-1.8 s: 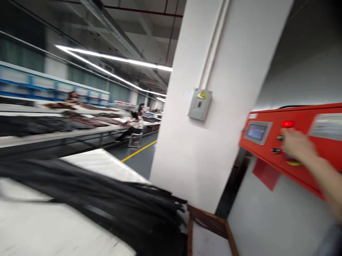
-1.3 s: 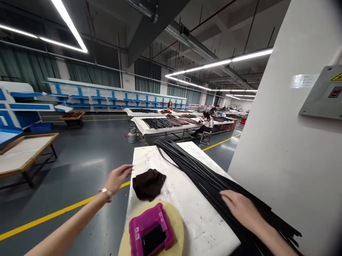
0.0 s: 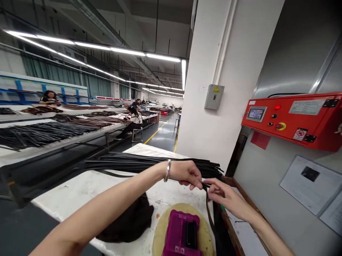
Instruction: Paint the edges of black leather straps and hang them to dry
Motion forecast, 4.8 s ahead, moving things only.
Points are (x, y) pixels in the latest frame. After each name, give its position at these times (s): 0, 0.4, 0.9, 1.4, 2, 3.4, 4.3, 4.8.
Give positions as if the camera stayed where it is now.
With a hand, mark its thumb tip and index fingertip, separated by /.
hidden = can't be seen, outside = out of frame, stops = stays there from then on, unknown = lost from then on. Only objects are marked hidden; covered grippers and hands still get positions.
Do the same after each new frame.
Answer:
black leather strap: (208, 203) (213, 205) (198, 218) (202, 231) (200, 236) (209, 225) (204, 236) (203, 238)
left hand: (200, 190)/(194, 190) (212, 207)/(207, 205) (180, 215)/(178, 213) (185, 224)/(182, 226) (183, 230)/(180, 234) (199, 236)/(200, 235) unknown
right hand: (214, 194)/(209, 185) (217, 206)/(216, 218) (210, 220)/(217, 234) (207, 231)/(204, 239) (207, 239)/(204, 246) (223, 219)/(221, 225) (206, 235)/(202, 239) (203, 238)/(198, 240)

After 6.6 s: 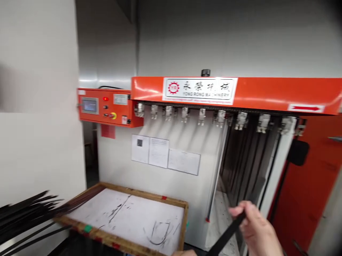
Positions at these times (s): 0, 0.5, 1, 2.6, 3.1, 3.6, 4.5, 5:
black leather strap: (227, 233) (243, 192) (259, 183) (254, 173) hidden hidden hidden hidden

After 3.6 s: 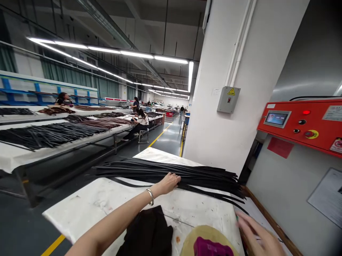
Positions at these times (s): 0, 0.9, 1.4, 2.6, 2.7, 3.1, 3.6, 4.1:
black leather strap: (192, 189) (272, 234) (253, 243) outside outside outside outside outside
left hand: (178, 186)/(180, 184) (247, 212)/(238, 215) (229, 228)/(226, 225) outside outside outside outside outside

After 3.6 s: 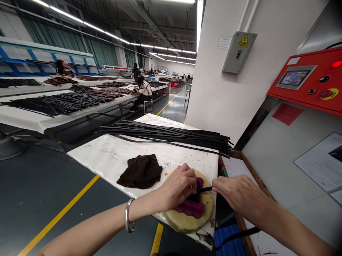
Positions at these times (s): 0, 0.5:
black leather strap: (207, 189) (211, 182)
left hand: (195, 191)/(195, 194) (203, 186)/(200, 189)
right hand: (218, 187)/(222, 196) (219, 180)/(223, 189)

